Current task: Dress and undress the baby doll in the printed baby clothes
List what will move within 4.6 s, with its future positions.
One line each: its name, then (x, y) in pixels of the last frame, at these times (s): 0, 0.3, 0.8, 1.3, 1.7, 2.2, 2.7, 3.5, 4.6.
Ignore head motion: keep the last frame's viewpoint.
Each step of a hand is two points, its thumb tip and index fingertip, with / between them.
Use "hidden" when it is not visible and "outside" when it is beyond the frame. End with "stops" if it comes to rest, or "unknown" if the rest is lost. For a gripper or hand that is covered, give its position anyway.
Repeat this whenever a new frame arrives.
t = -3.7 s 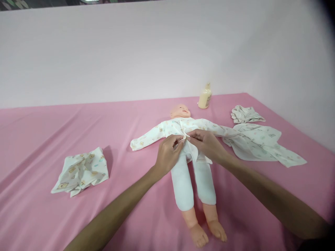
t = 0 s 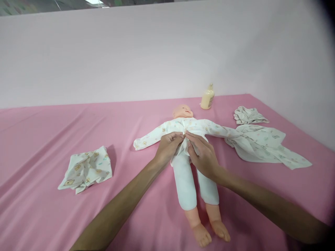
printed baby shirt: (186, 131) (186, 131) (186, 132) (186, 132) (186, 131) (185, 131) (188, 135) (194, 138) (189, 143)
left hand: (186, 135)/(187, 139) (186, 136)/(187, 137) (185, 136)/(186, 138) (185, 137)/(186, 139) (183, 135)/(185, 138) (183, 134)/(184, 139) (190, 153)/(187, 150) (190, 164)/(194, 166) (103, 171)/(103, 160)
right hand: (191, 144)/(182, 135) (193, 144)/(184, 135) (190, 143)/(183, 134) (192, 143)/(184, 134) (190, 143)/(183, 133) (188, 146)/(182, 134) (192, 160)/(193, 146) (202, 164)/(199, 169) (202, 169)/(195, 168)

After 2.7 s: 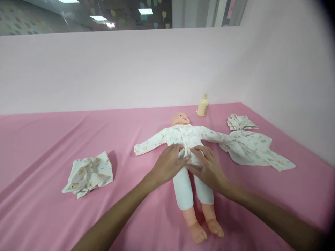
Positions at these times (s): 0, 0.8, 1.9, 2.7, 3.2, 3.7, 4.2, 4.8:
printed baby pants: (90, 174) (90, 174) (90, 170) (127, 141) (171, 135) (181, 138) (167, 150) (156, 181)
left hand: (187, 156)/(184, 154) (187, 167)/(191, 168) (105, 175)/(106, 164) (119, 131)/(119, 130) (175, 118)/(175, 120) (113, 101)/(103, 92) (162, 125)/(164, 126) (148, 124)/(164, 123)
right hand: (189, 163)/(190, 150) (198, 166)/(196, 171) (198, 171)/(192, 170) (177, 165)/(176, 149) (192, 126)/(188, 129) (230, 99)/(227, 102) (170, 126)/(174, 117) (171, 119)/(155, 118)

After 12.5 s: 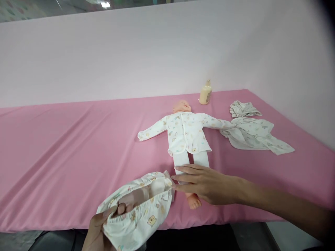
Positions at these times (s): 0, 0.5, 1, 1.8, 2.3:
printed baby pants: (139, 209) (145, 222) (158, 217) (180, 209) (175, 203)
left hand: (118, 205)/(122, 207) (127, 217)/(127, 216) unknown
right hand: (198, 187)/(174, 187) (187, 182)/(174, 181) (176, 178)/(165, 178) (182, 185)/(164, 176) (176, 218)/(178, 190)

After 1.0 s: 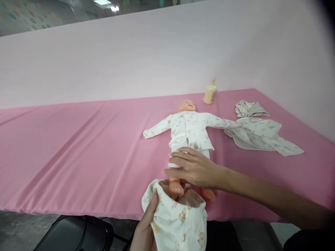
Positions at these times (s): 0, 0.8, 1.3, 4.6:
printed baby pants: (161, 208) (181, 202) (177, 196) (182, 174)
right hand: (178, 173)/(168, 173) (184, 180)/(167, 171) (178, 209)/(180, 184) (206, 160)/(194, 148)

